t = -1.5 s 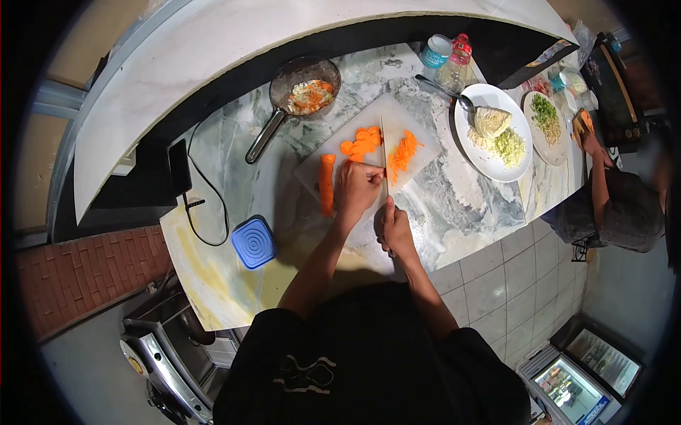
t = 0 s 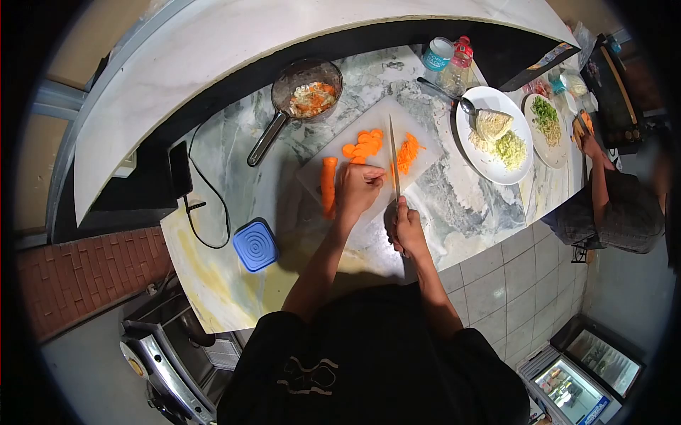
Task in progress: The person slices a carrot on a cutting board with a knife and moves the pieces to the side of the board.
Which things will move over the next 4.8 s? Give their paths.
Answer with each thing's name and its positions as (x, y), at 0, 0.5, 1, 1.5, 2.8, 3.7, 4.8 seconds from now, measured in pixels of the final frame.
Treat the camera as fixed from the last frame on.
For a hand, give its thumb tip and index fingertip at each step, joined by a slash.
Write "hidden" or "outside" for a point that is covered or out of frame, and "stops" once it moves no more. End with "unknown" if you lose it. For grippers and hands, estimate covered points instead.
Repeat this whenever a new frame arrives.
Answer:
right hand: (401, 195)/(396, 225) (396, 201)/(393, 230) (397, 201)/(394, 230) (394, 203)/(390, 235) (393, 207)/(387, 237) (401, 206)/(397, 236) (399, 207)/(395, 237)

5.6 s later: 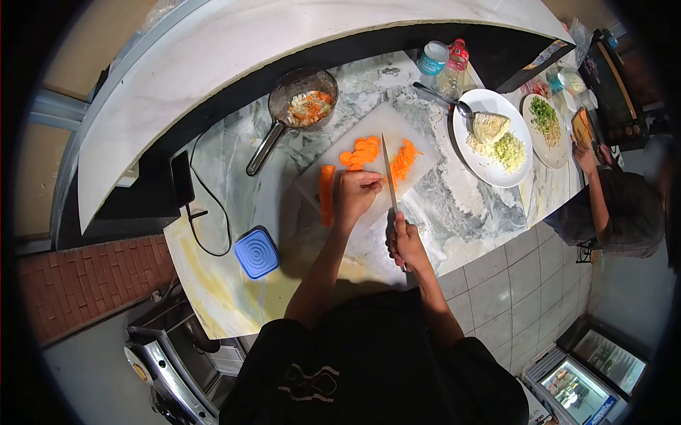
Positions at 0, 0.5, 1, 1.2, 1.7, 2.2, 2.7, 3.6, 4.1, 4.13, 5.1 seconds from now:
kitchen knife: (394, 202) (394, 199) (390, 200) (390, 201) (388, 200) (395, 195) (392, 199) (401, 198) (404, 197) (404, 196) (420, 176)
left hand: (381, 182)/(378, 176) (382, 183)/(379, 177) (382, 184)/(379, 176) (382, 183)/(380, 174) (380, 183)/(379, 176) (380, 183)/(380, 173) (384, 180)/(385, 172) (388, 178)/(391, 179) (385, 174)/(390, 177) (385, 174)/(390, 177) (397, 168)/(391, 166)
right hand: (399, 211)/(396, 240) (400, 210)/(398, 240) (395, 211)/(392, 240) (395, 211)/(390, 240) (389, 213)/(389, 243) (402, 208)/(403, 239) (400, 208)/(398, 240) (410, 206)/(406, 237) (414, 203)/(412, 236) (415, 202)/(414, 235) (431, 183)/(428, 214)

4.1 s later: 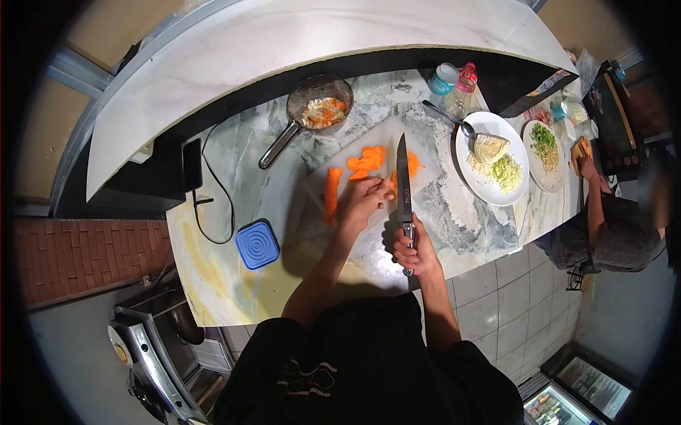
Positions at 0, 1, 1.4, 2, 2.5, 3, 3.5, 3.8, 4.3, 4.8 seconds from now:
kitchen knife: (404, 204) (421, 187) (405, 192) (396, 210) (391, 214) (391, 205) (390, 210) (389, 209) (388, 212) (386, 214)
carrot slice: (360, 174) (360, 174) (360, 174) (360, 177) (371, 192) (376, 190) (383, 192) stops
left hand: (388, 181)/(393, 185) (400, 177)/(395, 175) (350, 179)/(346, 172) (353, 184)/(357, 179) (376, 195)/(376, 186) (378, 189)/(378, 186) (383, 189)/(382, 185) stops
right hand: (414, 211)/(410, 241) (430, 195)/(425, 223) (414, 200)/(409, 228) (405, 218)/(398, 247) (400, 223)/(394, 250) (398, 214)/(385, 233) (389, 223)/(381, 241) (390, 222)/(380, 243) (390, 225)/(378, 243) (387, 227)/(381, 237)

